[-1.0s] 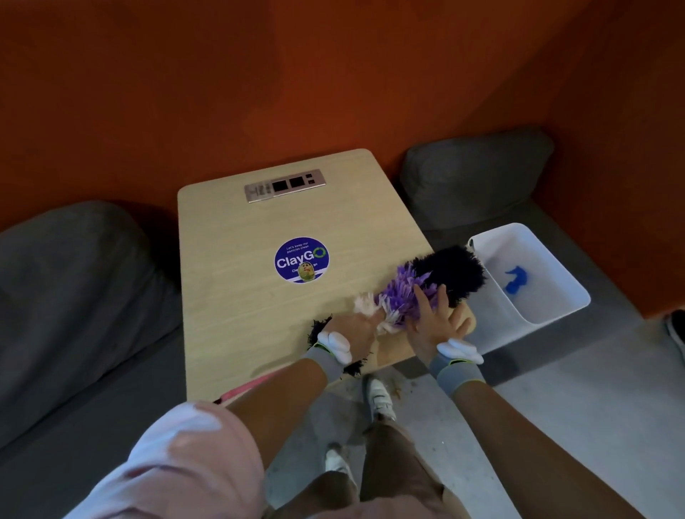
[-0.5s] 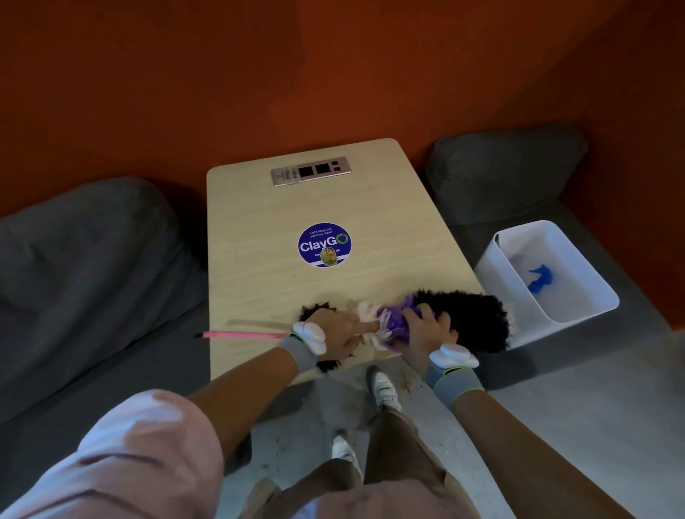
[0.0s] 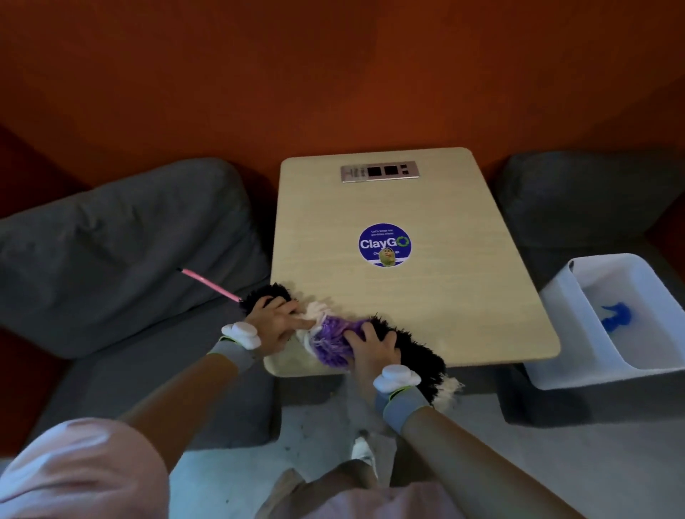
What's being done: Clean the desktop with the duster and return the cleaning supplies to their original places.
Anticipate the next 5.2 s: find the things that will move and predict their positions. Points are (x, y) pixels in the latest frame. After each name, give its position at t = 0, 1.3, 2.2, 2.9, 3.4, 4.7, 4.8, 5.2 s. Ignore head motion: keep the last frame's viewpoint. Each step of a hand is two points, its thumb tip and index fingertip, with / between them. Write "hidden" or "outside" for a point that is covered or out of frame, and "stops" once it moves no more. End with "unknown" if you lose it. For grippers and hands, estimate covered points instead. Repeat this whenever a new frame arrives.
black, white and purple duster with pink handle: (319, 331) (398, 334) (671, 204) (611, 218) (591, 231) (655, 216) (668, 217) (657, 251)
left hand: (282, 338)/(306, 331) (380, 292)/(341, 241) outside (647, 165)/(654, 141) (601, 186)/(630, 150) (637, 182)/(644, 149) (654, 184)/(661, 153) (658, 228)/(657, 208)
right hand: (352, 352)/(348, 330) (414, 380)/(418, 361) (642, 253)/(633, 249) (609, 261)/(595, 259) (587, 263)/(578, 253) (599, 271)/(595, 269) (602, 274)/(600, 268) (614, 282)/(613, 272)

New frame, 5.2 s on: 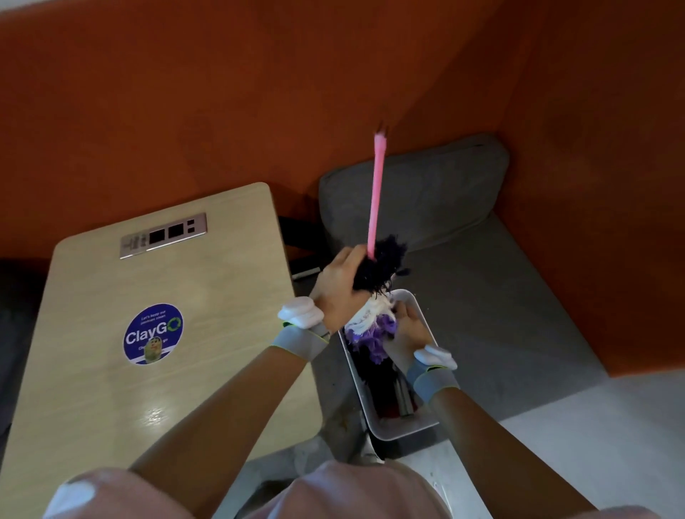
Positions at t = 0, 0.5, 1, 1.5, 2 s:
black, white and purple duster with pink handle: (371, 310) (368, 330) (364, 338) stops
left hand: (366, 285)/(371, 258) (376, 287)/(372, 284) (361, 284)/(358, 290) (362, 285)/(358, 287) (364, 311)/(354, 288)
right hand: (381, 326)/(392, 308) (383, 322)/(397, 314) (379, 318)/(383, 315) (393, 320)/(400, 314) (368, 347)/(374, 355)

